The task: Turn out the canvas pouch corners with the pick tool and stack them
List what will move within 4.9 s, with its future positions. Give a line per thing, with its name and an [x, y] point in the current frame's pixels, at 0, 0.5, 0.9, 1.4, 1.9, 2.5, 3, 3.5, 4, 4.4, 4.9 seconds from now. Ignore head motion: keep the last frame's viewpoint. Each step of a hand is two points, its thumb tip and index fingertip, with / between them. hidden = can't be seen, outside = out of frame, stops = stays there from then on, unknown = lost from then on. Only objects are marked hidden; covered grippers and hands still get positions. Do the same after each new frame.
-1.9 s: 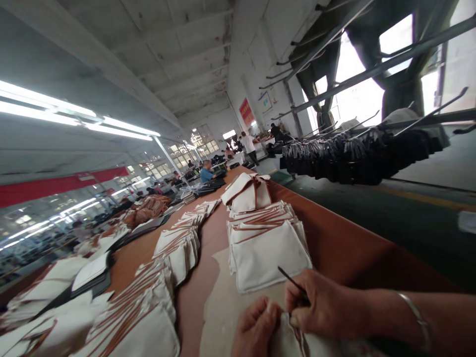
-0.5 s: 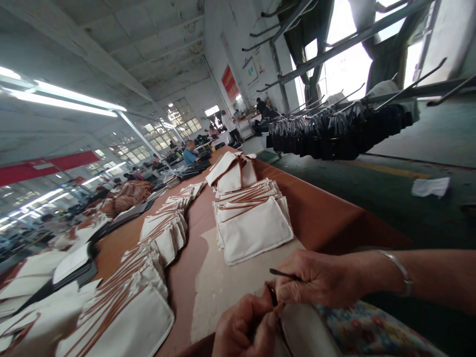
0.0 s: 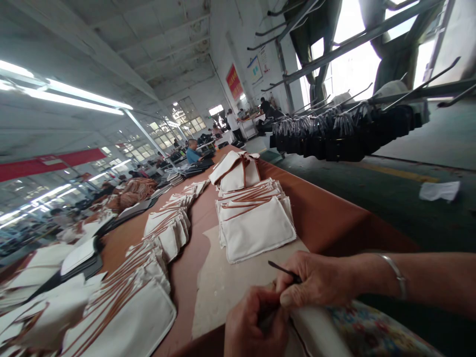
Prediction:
thin dark pick tool: [286, 272] [288, 270] [290, 263] [289, 266] [294, 279] [289, 288] [299, 250] [254, 276] [277, 259] [277, 278] [276, 268]
cream canvas pouch with brown trim: [306, 332] [302, 338] [302, 334] [304, 334] [308, 340] [309, 341] [300, 327] [295, 335] [272, 336] [286, 340] [292, 332]
left hand: [283, 308]/[279, 310] [270, 312]/[276, 319] [261, 316]/[273, 311] unknown
right hand: [287, 310]/[290, 313] [292, 318]/[291, 320] [288, 309]/[287, 312] [289, 311]/[284, 315] [299, 310]/[295, 317] [299, 316]/[299, 316] [297, 285]/[295, 282] [260, 347]/[253, 317] [277, 286]/[274, 278] [281, 322]/[273, 314] [284, 316]/[278, 309]

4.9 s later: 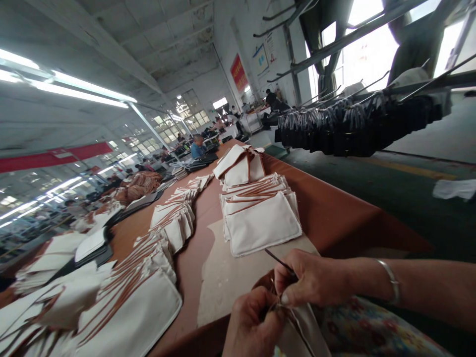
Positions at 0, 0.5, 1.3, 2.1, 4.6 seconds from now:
thin dark pick tool: [282, 263] [286, 267] hidden [304, 293] [257, 158]
cream canvas pouch with brown trim: [297, 327] [300, 329] [296, 330] [306, 331] [223, 161]
right hand: [290, 311]/[284, 304] [294, 301]/[286, 302] [309, 322]/[303, 328] [303, 317]/[305, 316] [243, 167]/[245, 167]

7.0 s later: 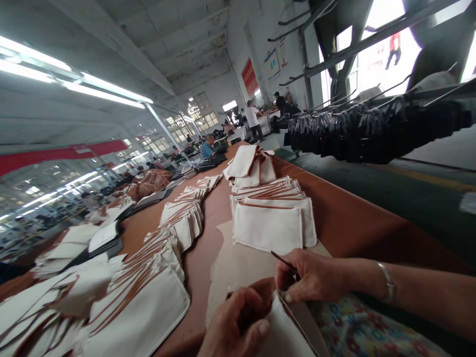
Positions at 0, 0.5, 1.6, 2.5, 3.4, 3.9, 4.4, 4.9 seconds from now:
thin dark pick tool: [286, 264] [292, 282] [287, 275] [301, 273] [318, 274] [310, 287] [314, 287] [316, 287]
cream canvas pouch with brown trim: [286, 325] [297, 342] [300, 347] [303, 346] [312, 346] [315, 346] [317, 354] outside
right hand: [289, 307]/[282, 296] [299, 313]/[289, 312] [294, 311]/[287, 314] [297, 318]/[295, 319] [309, 300]/[312, 317] [308, 328]/[319, 329] [314, 334]/[322, 336] [314, 332]/[324, 336]

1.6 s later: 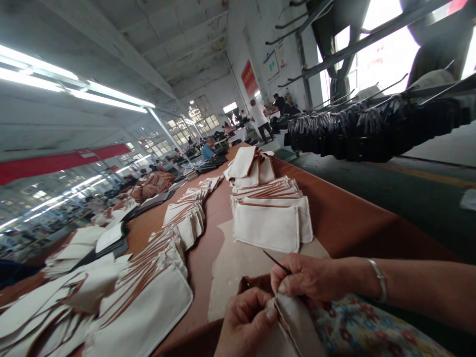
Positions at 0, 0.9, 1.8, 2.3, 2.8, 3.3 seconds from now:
thin dark pick tool: [280, 265] [292, 263] [306, 263] [299, 274] [303, 274] [305, 275]
cream canvas pouch with brown trim: [289, 325] [292, 326] [299, 325] [302, 324] [303, 331] [305, 335]
left hand: [279, 307]/[276, 319] [274, 304]/[284, 307] [292, 316]/[288, 335] [292, 308]/[289, 331] [291, 330]/[288, 333] [285, 323]/[285, 328]
right hand: [284, 296]/[279, 299] [287, 302]/[286, 303] [296, 284]/[300, 301] [295, 308]/[306, 310] [300, 313]/[309, 317] [301, 312]/[312, 318]

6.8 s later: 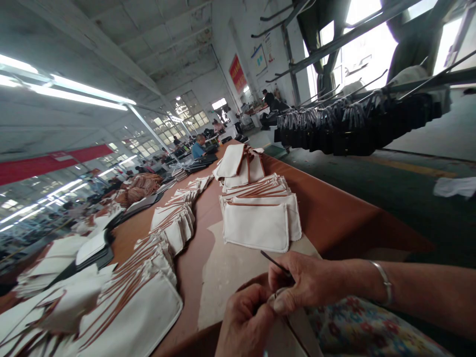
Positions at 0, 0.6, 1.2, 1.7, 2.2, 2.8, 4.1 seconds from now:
thin dark pick tool: [277, 264] [292, 274] [293, 273] [295, 272] [289, 272] [295, 272] [301, 280]
cream canvas pouch with brown trim: [290, 329] [290, 333] [295, 340] [297, 331] [299, 335] [305, 340] [312, 352]
left hand: [280, 300]/[274, 317] [278, 307]/[282, 325] [290, 312]/[288, 332] [291, 319]/[283, 343] [284, 310]/[283, 324] [272, 323]/[279, 318] [278, 318]/[286, 312]
right hand: [281, 320]/[276, 294] [287, 305]/[284, 308] [307, 334]/[299, 330] [291, 307]/[312, 317] [288, 303]/[301, 312] [290, 309]/[302, 321] [309, 330]/[302, 330]

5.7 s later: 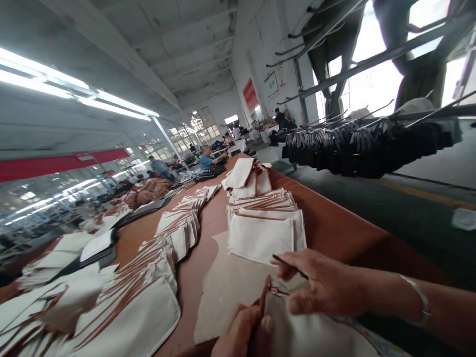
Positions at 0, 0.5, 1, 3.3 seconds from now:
thin dark pick tool: [290, 267] [222, 246] [268, 189] [282, 296]
cream canvas pouch with brown trim: hidden [239, 282] [236, 173] [236, 173]
cream canvas pouch with brown trim: [260, 237] [260, 237] [258, 233] outside
right hand: [292, 316]/[281, 285] [229, 264]/[235, 262] [261, 196]/[263, 198] [281, 340]/[287, 336]

